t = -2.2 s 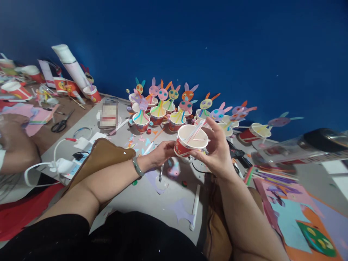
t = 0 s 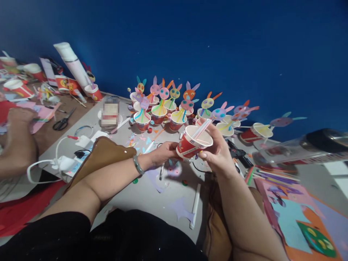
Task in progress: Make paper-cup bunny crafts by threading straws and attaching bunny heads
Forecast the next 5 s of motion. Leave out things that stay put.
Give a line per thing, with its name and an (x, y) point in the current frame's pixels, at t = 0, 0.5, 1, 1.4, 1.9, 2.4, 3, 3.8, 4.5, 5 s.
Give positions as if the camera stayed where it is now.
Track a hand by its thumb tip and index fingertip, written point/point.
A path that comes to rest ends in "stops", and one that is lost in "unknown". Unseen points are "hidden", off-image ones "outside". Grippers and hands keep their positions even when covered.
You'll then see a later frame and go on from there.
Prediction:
red paper cup with pink straws: (194, 141) (196, 138) (190, 140) (188, 142) (188, 144) (186, 145) (187, 143) (180, 135) (181, 137) (181, 140)
left hand: (188, 156)/(187, 154) (181, 146)/(179, 142) (179, 134)/(178, 134) (178, 135)/(178, 135) (178, 134)/(175, 137) (173, 133)/(172, 135) (174, 132)/(175, 133) (169, 126)/(168, 129) (171, 127)/(169, 130) (175, 126)/(169, 130)
right hand: (198, 154)/(198, 121) (185, 147)/(199, 123) (181, 148)/(190, 132) (179, 151)/(186, 138) (180, 151)/(186, 139) (179, 150)/(186, 139) (178, 149)/(186, 139) (187, 139)/(191, 129) (189, 133)/(192, 135) (194, 133)/(197, 136)

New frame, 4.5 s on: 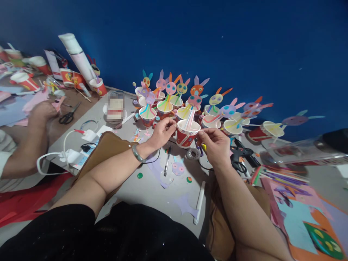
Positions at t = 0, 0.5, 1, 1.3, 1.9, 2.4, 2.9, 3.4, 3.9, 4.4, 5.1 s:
red paper cup with pink straws: (188, 133) (188, 136) (187, 142) (188, 137) (189, 135) (188, 135) (187, 135) (182, 137) (180, 138) (182, 140) (184, 141)
left hand: (178, 124)/(175, 127) (183, 122)/(175, 126) (184, 127)/(173, 130) (183, 123)/(174, 128) (182, 126)/(178, 127) (179, 129)/(174, 130) (178, 129)/(173, 131) (173, 117)/(173, 126) (178, 123)/(171, 131) (174, 132)/(176, 132) (178, 129)/(177, 133)
right hand: (197, 130)/(200, 132) (203, 130)/(204, 133) (202, 137)/(202, 138) (202, 133)/(203, 136) (198, 132)/(202, 135) (198, 136)/(202, 140) (195, 137)/(200, 142) (190, 138)/(196, 140) (185, 139)/(194, 141) (186, 144)/(194, 139) (182, 149)/(186, 132)

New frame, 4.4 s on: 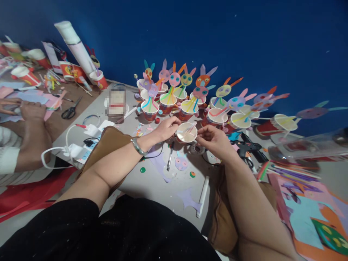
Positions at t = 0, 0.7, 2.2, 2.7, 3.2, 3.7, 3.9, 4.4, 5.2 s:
red paper cup with pink straws: (186, 135) (188, 136) (181, 141) (182, 142) (181, 143) (181, 142) (182, 140) (186, 136) (185, 141)
left hand: (177, 126)/(180, 126) (182, 123)/(180, 127) (191, 130)/(190, 129) (192, 134)/(189, 133) (192, 135)/(189, 133) (192, 134)/(190, 132) (190, 126)/(190, 125) (186, 124)/(179, 125) (187, 130)/(182, 132)
right hand: (191, 139)/(198, 134) (186, 144)/(190, 126) (177, 145)/(183, 133) (180, 145)/(183, 134) (179, 146)/(180, 131) (177, 146)/(181, 131) (178, 144)/(183, 130) (180, 141)/(189, 126) (188, 137)/(187, 137)

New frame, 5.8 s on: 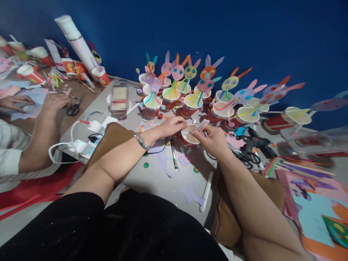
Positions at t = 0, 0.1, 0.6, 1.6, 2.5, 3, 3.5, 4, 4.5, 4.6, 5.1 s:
left hand: (187, 124)/(186, 128) (186, 124)/(185, 127) (185, 125)/(186, 129) (186, 130)/(191, 132) (183, 135)/(182, 135) (183, 133)/(182, 133) (181, 131)/(177, 131) (184, 129)/(186, 128) (184, 136)/(196, 129) (181, 137)/(196, 129) (186, 131)/(191, 126)
right hand: (191, 131)/(191, 132) (191, 131)/(190, 132) (188, 132)/(188, 134) (192, 134)/(189, 134) (190, 137)/(191, 140) (190, 137)/(190, 138) (196, 132)/(196, 136) (195, 134)/(194, 138) (195, 134)/(194, 137) (196, 134)/(194, 137) (196, 135)/(197, 139)

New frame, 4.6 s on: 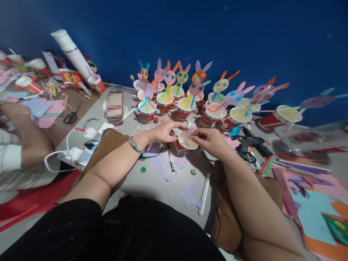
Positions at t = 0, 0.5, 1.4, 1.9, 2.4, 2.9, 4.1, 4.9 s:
red paper cup with pink straws: (186, 143) (186, 141) (187, 142) (189, 140) (190, 139) (185, 146) (177, 158) (176, 157)
left hand: (176, 140)/(190, 131) (180, 133)/(186, 129) (178, 134)/(184, 129) (182, 132)/(186, 129) (177, 132)/(189, 133) (190, 129)/(190, 136) (195, 149)/(192, 150) (195, 143)/(192, 146)
right hand: (190, 136)/(189, 140) (191, 137)/(192, 141) (191, 135)/(190, 138) (191, 134)/(192, 138) (191, 132)/(193, 140) (186, 136)/(195, 146) (184, 133)/(190, 140) (222, 144)/(224, 142)

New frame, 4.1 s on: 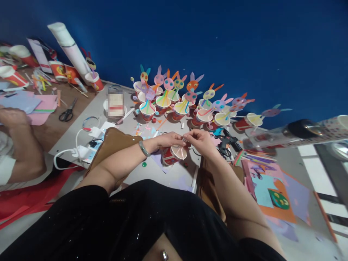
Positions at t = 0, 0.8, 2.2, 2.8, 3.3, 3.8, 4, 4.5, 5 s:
red paper cup with pink straws: (175, 154) (174, 153) (174, 153) (175, 154) (175, 156) (173, 163) (175, 156) stops
yellow glue tube: hidden (202, 141) (200, 137) (195, 132) (190, 131) (150, 137) (195, 126) (190, 136) (189, 139)
left hand: (190, 147)/(187, 147) (190, 142)/(186, 144) (189, 141)/(185, 145) (189, 141)/(185, 145) (190, 142)/(184, 145) (183, 137)/(184, 143) (189, 140)/(185, 144) stops
right hand: (182, 134)/(186, 139) (209, 142)/(210, 140) (196, 138)/(197, 135) (191, 134)/(193, 130) (187, 132)/(187, 129) (153, 141)/(146, 136) (189, 127)/(189, 123) (185, 136)/(185, 133) (185, 139)/(185, 135)

